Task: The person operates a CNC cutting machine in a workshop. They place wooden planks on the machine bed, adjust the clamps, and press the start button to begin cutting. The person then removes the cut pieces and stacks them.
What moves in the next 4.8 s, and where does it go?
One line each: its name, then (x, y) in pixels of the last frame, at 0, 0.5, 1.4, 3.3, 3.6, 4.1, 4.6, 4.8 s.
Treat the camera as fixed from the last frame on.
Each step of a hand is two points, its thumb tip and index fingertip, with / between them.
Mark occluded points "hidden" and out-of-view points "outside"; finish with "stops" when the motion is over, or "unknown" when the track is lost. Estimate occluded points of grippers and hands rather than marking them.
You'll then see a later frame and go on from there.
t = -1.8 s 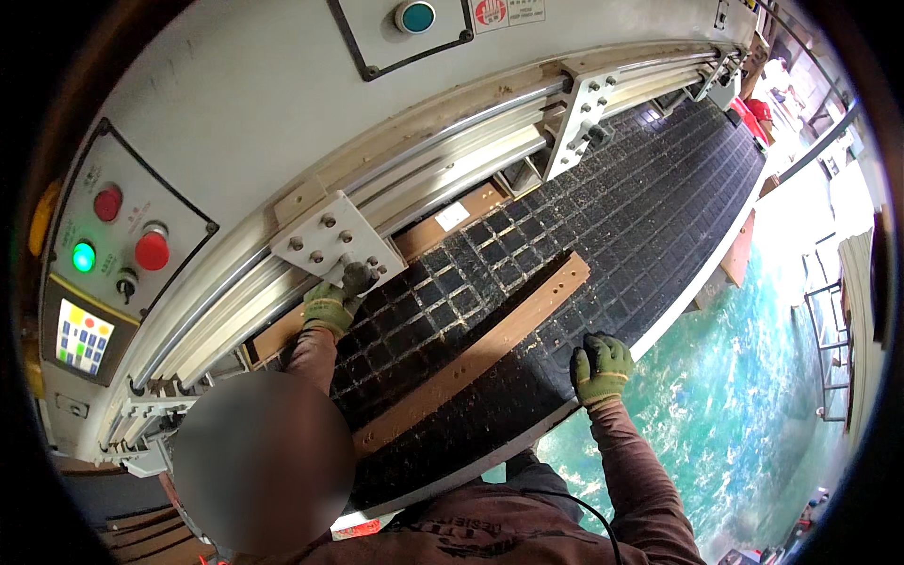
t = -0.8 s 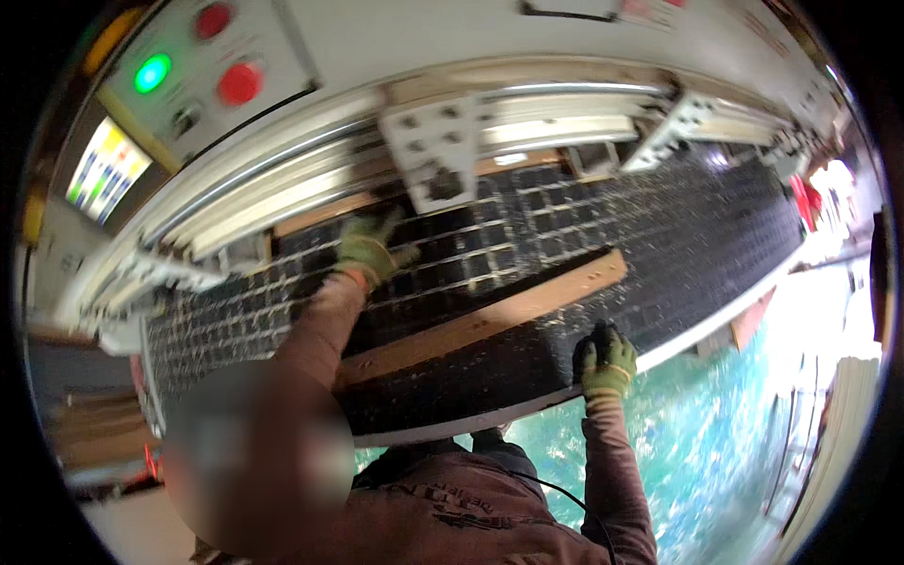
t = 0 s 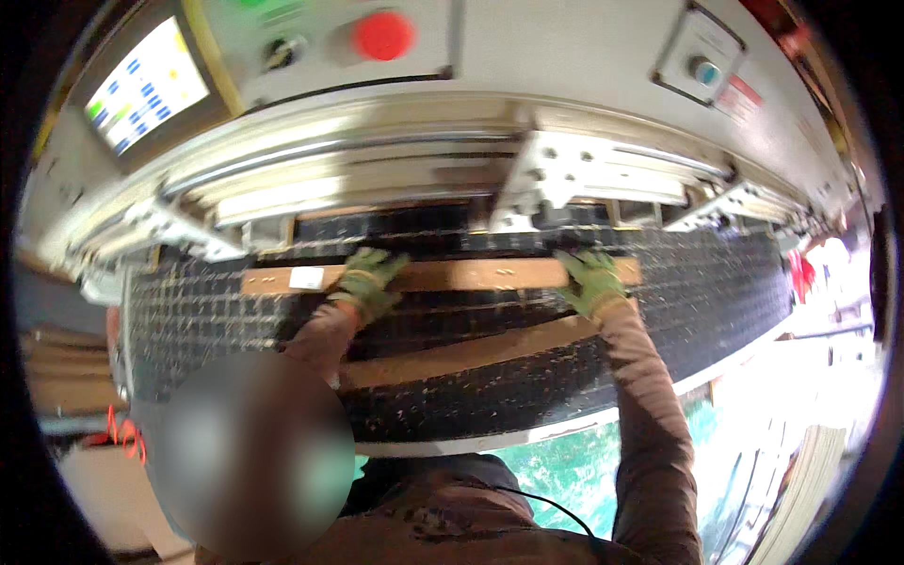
long brown wooden plank: (449, 275) (453, 240) (448, 223) hidden hidden hidden hidden hidden
long brown wooden plank: (459, 356) (459, 356) (459, 356) hidden hidden (428, 226) (438, 223) (440, 222)
left hand: (397, 299)/(405, 257) (389, 262)/(388, 215) (395, 236)/(389, 201) (378, 235)/(369, 213) (385, 243)/(374, 220) (385, 243)/(383, 224) (388, 241)/(387, 222) (385, 234)/(386, 217)
right hand: (563, 293)/(561, 255) (532, 255)/(539, 235) (518, 307)/(520, 267) (501, 230)/(511, 217) (509, 239)/(522, 231) (520, 244)/(529, 225) (519, 238)/(526, 223) (516, 240)/(531, 215)

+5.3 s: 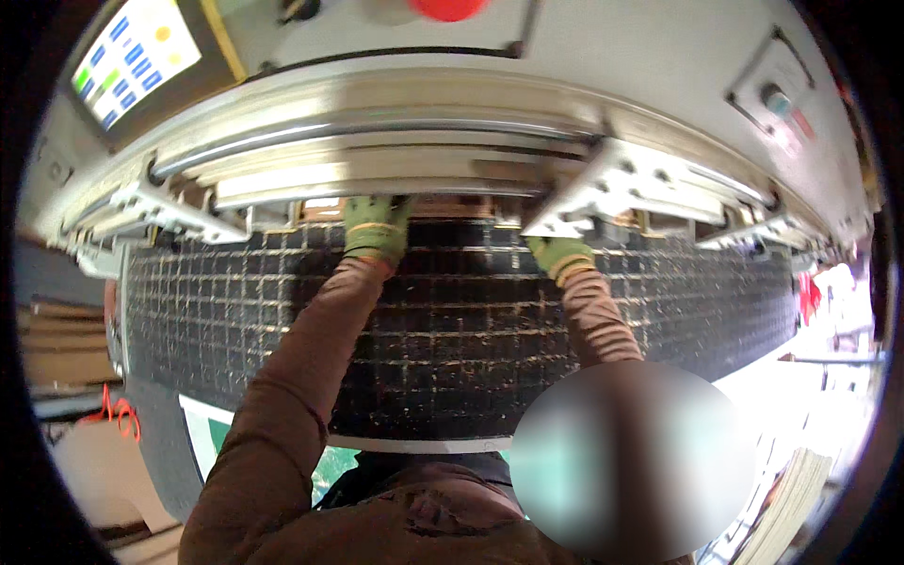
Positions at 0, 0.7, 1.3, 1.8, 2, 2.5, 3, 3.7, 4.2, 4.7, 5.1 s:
left hand: (404, 209)/(403, 186) (388, 212)/(399, 177) (396, 216)/(404, 177) (397, 217)/(407, 178) (397, 216)/(402, 179) (396, 220)/(400, 187) (400, 278)/(398, 255) (400, 279)/(395, 262) (397, 276)/(392, 260) (400, 276)/(394, 259) (406, 279)/(401, 262)
right hand: (537, 233)/(545, 225) (718, 258)/(760, 226) (717, 137)/(754, 86) (683, 285)/(712, 254) (606, 348)/(629, 329) (594, 356)/(616, 337) stops

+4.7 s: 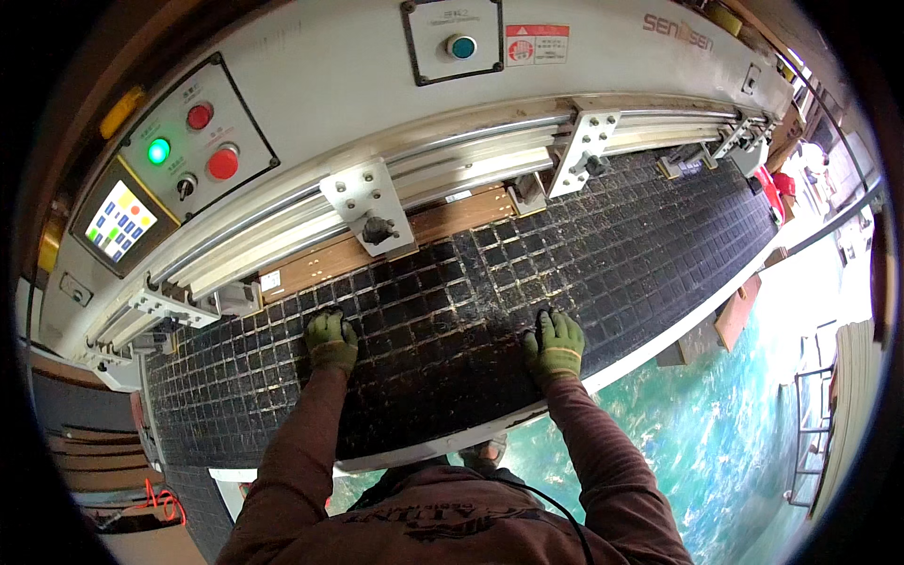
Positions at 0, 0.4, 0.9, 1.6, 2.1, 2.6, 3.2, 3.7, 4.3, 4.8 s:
left hand: (344, 325)/(336, 314) (347, 325)/(340, 314) (348, 323)/(341, 314) (330, 305)/(321, 296) (308, 263)/(296, 265) (304, 266)/(294, 265) (304, 266)/(292, 269) (306, 265)/(291, 264) (310, 267)/(296, 261) (339, 360)/(319, 349)

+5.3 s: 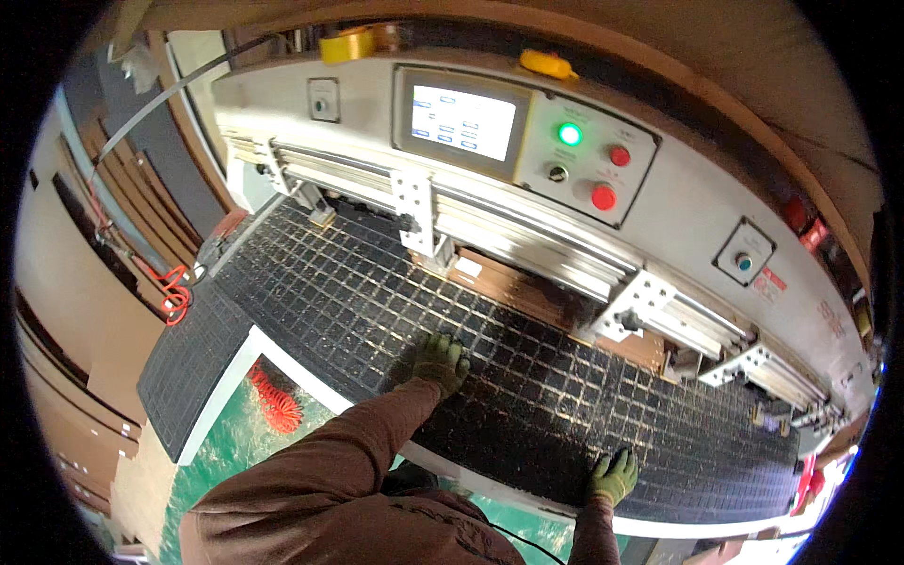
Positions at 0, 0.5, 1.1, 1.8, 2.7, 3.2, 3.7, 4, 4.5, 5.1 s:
right hand: (605, 456)/(624, 448) (606, 454)/(626, 446) (604, 455)/(624, 447) (621, 341)/(627, 342) (615, 331)/(622, 345) (615, 328)/(623, 342) (609, 327)/(615, 339) (606, 321)/(612, 332) (610, 324)/(619, 333) (610, 325)/(620, 333)

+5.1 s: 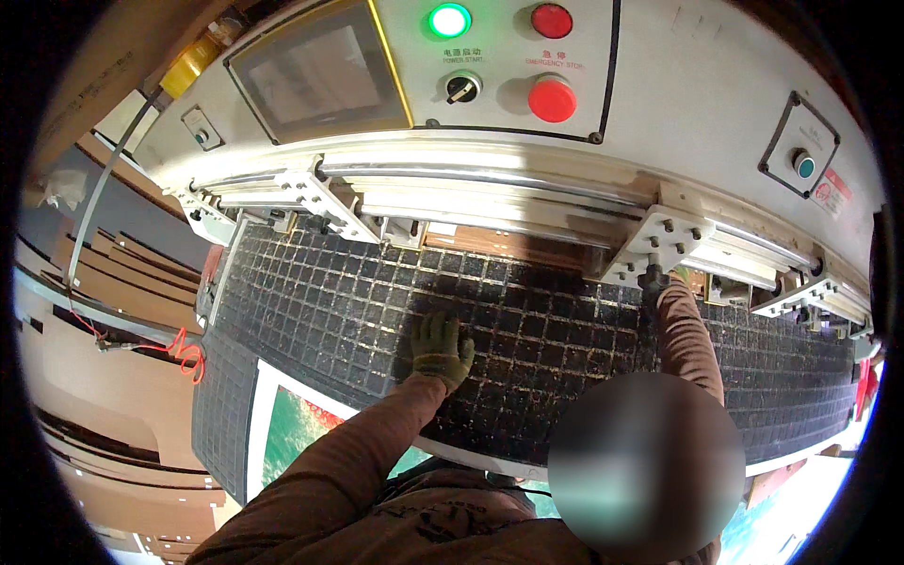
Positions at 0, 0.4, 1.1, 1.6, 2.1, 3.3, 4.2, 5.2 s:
long brown wooden plank: hidden hidden hidden (567, 275) (517, 388) (528, 383) stops
long brown wooden plank: (562, 257) (562, 257) (555, 271) (560, 290) (515, 402) (525, 399) stops
left hand: (468, 342)/(454, 318) (467, 343)/(454, 320) (509, 263)/(505, 240) (509, 260)/(496, 249) (478, 367)/(464, 349) (473, 359)/(455, 326) (720, 472)/(733, 456) (775, 447)/(788, 423)
right hand: (640, 250)/(654, 255) (640, 250)/(653, 254) (634, 252)/(646, 253) (638, 273)/(651, 264) (607, 383)/(627, 369) outside outside (829, 452)/(839, 451)

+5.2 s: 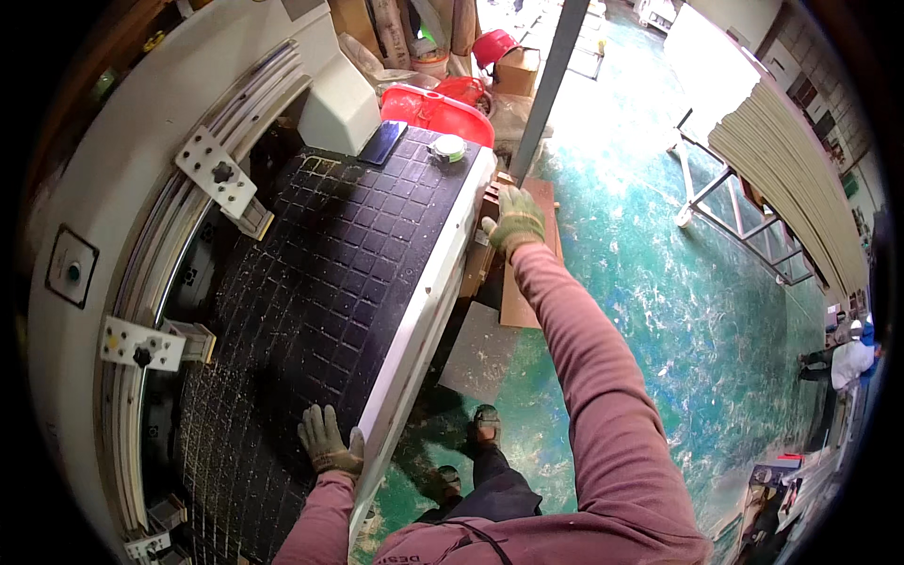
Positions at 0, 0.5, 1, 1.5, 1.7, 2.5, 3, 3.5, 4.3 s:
brown plank with white label: (480, 254) (466, 265) (505, 294) hidden outside outside outside outside (204, 556)
brown plank with white label: hidden hidden (502, 279) hidden outside outside outside outside outside
left hand: (355, 434)/(327, 408) (360, 434)/(330, 409) (359, 422)/(330, 398) (508, 547)/(476, 487) outside outside outside outside outside/(194, 564)
right hand: (488, 223)/(505, 187) (477, 249)/(481, 217) (548, 250)/(561, 200) unknown

